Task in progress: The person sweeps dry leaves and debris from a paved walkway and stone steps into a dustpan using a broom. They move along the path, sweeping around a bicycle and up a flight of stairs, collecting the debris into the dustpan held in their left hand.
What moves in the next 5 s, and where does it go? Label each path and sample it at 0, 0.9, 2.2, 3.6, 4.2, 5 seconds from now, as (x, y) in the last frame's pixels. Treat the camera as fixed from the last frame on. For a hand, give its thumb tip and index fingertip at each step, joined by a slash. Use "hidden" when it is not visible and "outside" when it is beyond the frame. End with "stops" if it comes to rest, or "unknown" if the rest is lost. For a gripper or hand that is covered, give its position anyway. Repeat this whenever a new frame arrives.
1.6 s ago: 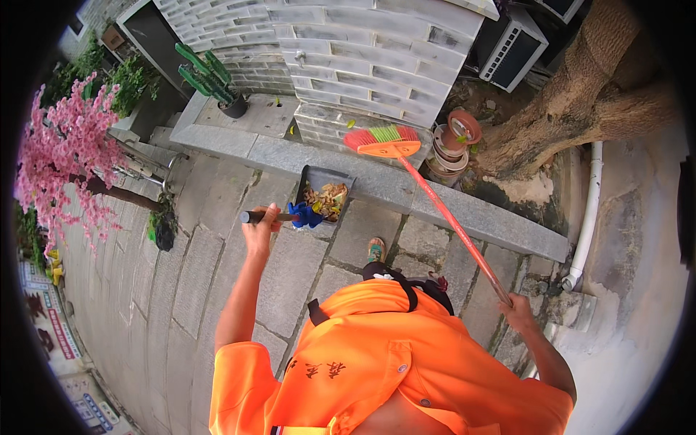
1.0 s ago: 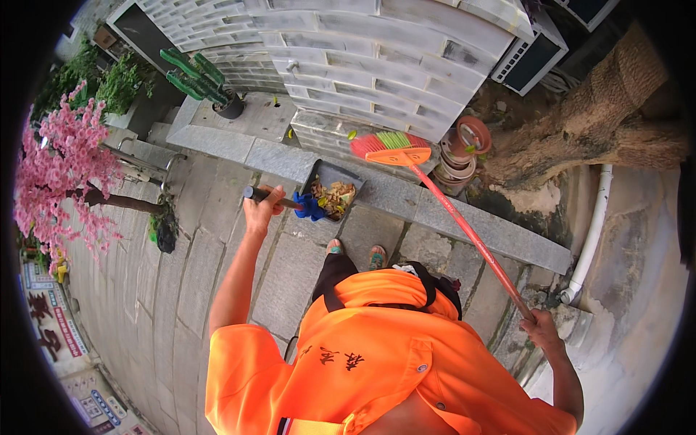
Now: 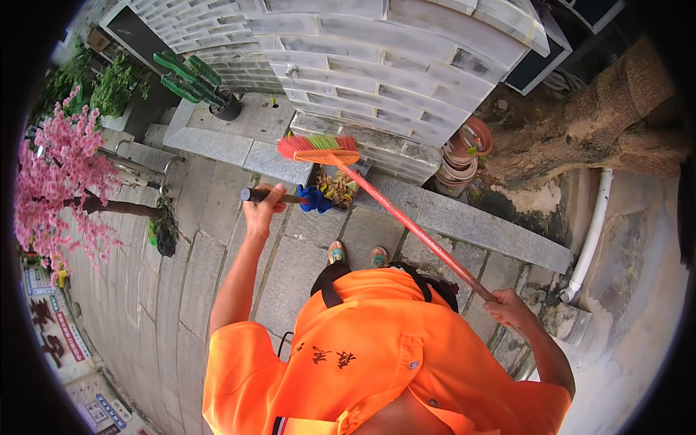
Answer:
red and green broom: (391, 209) (458, 255) (396, 217) (246, 111) (245, 124) (221, 142)
gray long-handled dustpan: (329, 189) (348, 222) (340, 226) (196, 172) (188, 133) (191, 136)
left hand: (280, 185)/(281, 194) (307, 234)/(305, 237) (301, 244)/(300, 249) (173, 204)/(174, 209) (174, 144)/(174, 149) (183, 126)/(183, 132)
right hand: (485, 306)/(490, 310) (503, 328)/(508, 333) (474, 287)/(481, 289) (275, 124)/(270, 118) (260, 151)/(262, 139) (213, 189)/(228, 174)

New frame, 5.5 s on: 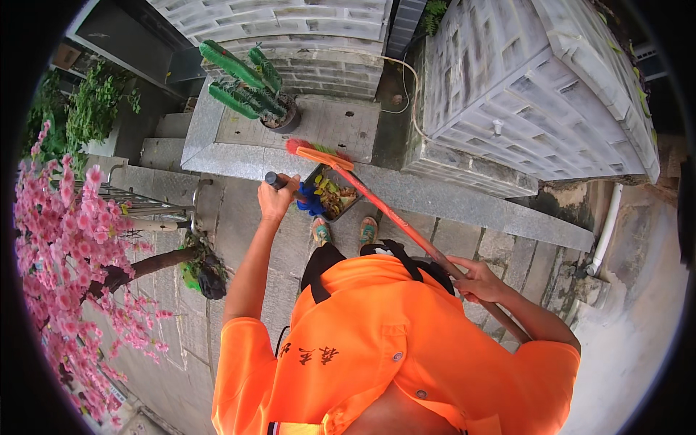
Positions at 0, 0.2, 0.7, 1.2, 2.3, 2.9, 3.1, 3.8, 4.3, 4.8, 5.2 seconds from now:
red and green broom: (394, 216) (418, 191) (365, 208) (283, 239) (261, 248) (277, 284) (261, 285) (231, 188) (210, 134) (204, 118) (202, 137)
gray long-handled dustpan: (328, 194) (330, 196) (308, 230) (265, 287) (249, 275) (245, 291) (244, 291) (209, 241) (185, 171) (177, 159) (175, 152)
left hand: (297, 178)/(294, 186) (296, 185)/(293, 194) (269, 275)/(273, 278) (257, 325)/(261, 327) (245, 292)/(246, 294) (242, 306)/(242, 309) (242, 310)/(243, 312) (186, 272)/(191, 276) (160, 210)/(165, 215) (161, 186)/(164, 192) (160, 174)/(163, 181)
right hand: (458, 282)/(449, 256) (467, 256)/(459, 229) (443, 255)/(427, 229) (350, 249)/(331, 231) (324, 286)/(315, 260) (310, 302)/(308, 285) (305, 309)/(301, 289) (281, 231)/(273, 204) (236, 152)/(231, 138) (222, 133)/(219, 121) (234, 164)/(235, 150)

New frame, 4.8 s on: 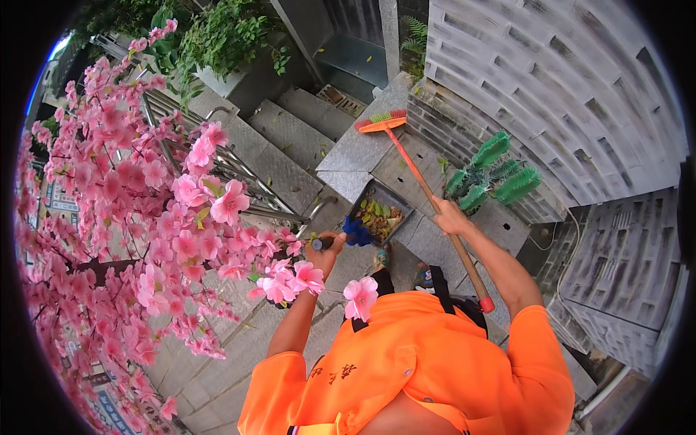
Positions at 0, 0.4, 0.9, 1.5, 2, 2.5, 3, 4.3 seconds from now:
red and green broom: (420, 179) (432, 222) (416, 178) (450, 209) (436, 234) (443, 213) (398, 143) (386, 34)
gray long-handled dustpan: (376, 215) (372, 201) (374, 196) (375, 198) (375, 197) (386, 203) (361, 144) (309, 83)
left hand: (342, 235)/(339, 242) (341, 216)/(338, 222) (342, 199)/(341, 208) (350, 189)/(348, 199) (353, 177)/(350, 189) (368, 187)/(363, 201) (340, 141)/(346, 155) (283, 77)/(289, 87)
right hand: (438, 217)/(434, 195) (481, 301)/(475, 275) (437, 220)/(433, 199) (492, 292)/(489, 265) (503, 324)/(495, 296) (506, 308)/(499, 277) (481, 257)/(473, 220) (458, 71)/(450, 67)

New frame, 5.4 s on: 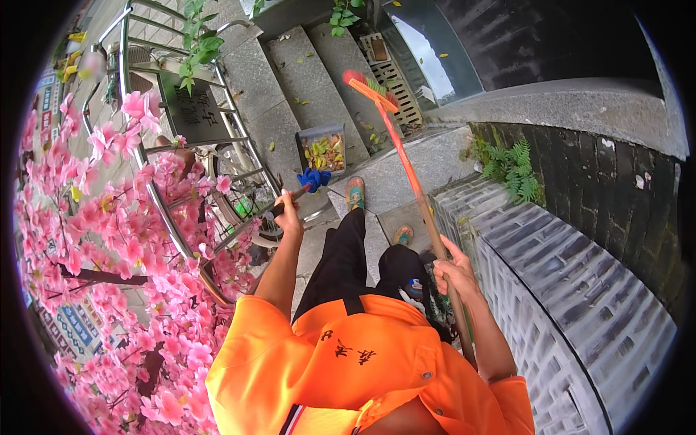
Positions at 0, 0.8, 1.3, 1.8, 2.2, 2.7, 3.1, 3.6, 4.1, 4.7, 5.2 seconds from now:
red and green broom: (414, 182) (311, 151) (324, 140) (340, 143) (315, 151) (315, 130) (343, 126) (312, 117) (322, 117) (325, 102) (323, 107)
gray long-handled dustpan: (322, 156) (296, 173) (307, 191) (312, 212) (312, 206) (311, 193) (309, 183) (304, 166) (305, 163) (298, 150) (298, 171)
left hand: (284, 192)/(291, 196) (267, 245)/(275, 244) (287, 288)/(294, 287) (302, 309)/(305, 309) (304, 302)/(308, 301) (297, 281)/(301, 282) (294, 269)/(299, 272) (282, 243)/(288, 246) (270, 225)/(276, 227) (266, 204)/(271, 208) (275, 199)/(279, 203)
right hand: (437, 265)/(442, 237) (349, 171)/(337, 157) (407, 141)/(382, 136) (382, 128)/(369, 130) (379, 142)/(359, 141) (377, 134)/(360, 127) (394, 113)/(378, 114) (379, 115)/(359, 113) (377, 124)/(363, 116) (411, 122)/(385, 111) (401, 137)/(378, 121)

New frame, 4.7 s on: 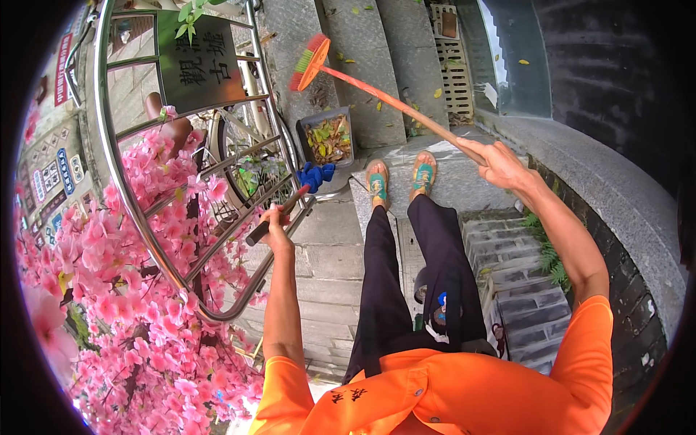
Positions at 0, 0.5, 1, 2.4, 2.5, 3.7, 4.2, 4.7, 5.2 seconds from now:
red and green broom: (381, 96) (374, 100) (379, 203) (369, 43) (369, 41) (393, 64) (407, 117) (411, 122) (425, 129)
gray long-handled dustpan: (326, 142) (321, 159) (316, 164) (302, 117) (303, 115) (308, 116) (307, 120) (317, 140) (325, 147)
left hand: (272, 207)/(278, 211) (287, 189)/(290, 194) (282, 190)/(287, 194) (274, 155)/(276, 157) (275, 155)/(276, 157) (275, 154)/(278, 155) (273, 164)/(281, 166) (279, 196)/(285, 197) (289, 210)/(293, 210)
right hand: (487, 168)/(460, 139) (467, 181)/(446, 148) (437, 275)/(425, 243) (416, 83)/(410, 68) (425, 85)/(418, 70) (432, 122)/(429, 97) (497, 212)/(482, 177) (501, 146)/(478, 132) (515, 144)/(493, 136)

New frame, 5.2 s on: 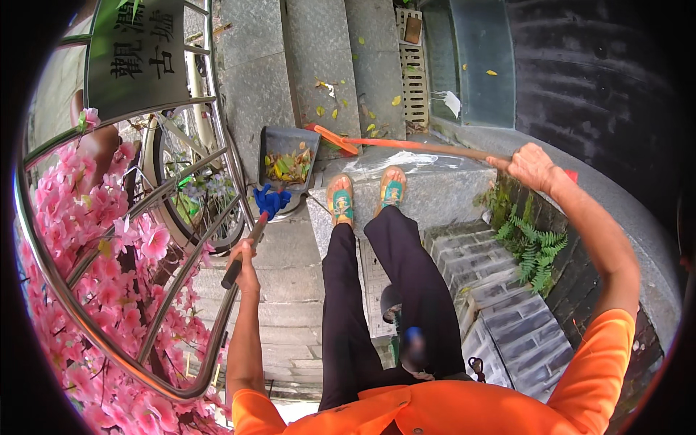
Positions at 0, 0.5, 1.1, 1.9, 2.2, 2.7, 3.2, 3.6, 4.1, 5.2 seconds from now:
red and green broom: (413, 146) (405, 153) (407, 127) (405, 107) (392, 130) (426, 157) (449, 175) (386, 166) (371, 82) (390, 78)
gray long-handled dustpan: (287, 163) (290, 161) (311, 156) (341, 134) (339, 137) (340, 122) (318, 70) (281, 75) (266, 110) (335, 106)
left hand: (246, 245)/(250, 243) (236, 248)/(244, 247) (260, 238)/(263, 239) (320, 157)/(321, 164) (325, 151)/(326, 159) (314, 171)/(315, 175) (252, 158)/(261, 162) (216, 190)/(226, 187) (220, 231)/(230, 232) (309, 134)/(310, 138)
right hand: (514, 167)/(491, 157) (517, 203)/(489, 182) (521, 201)/(498, 178) (465, 192)/(455, 161) (444, 223)/(437, 191) (499, 296)/(498, 262) (503, 267)/(495, 231) (401, 172)/(400, 175) (389, 56)/(398, 58) (435, 140)/(421, 110)

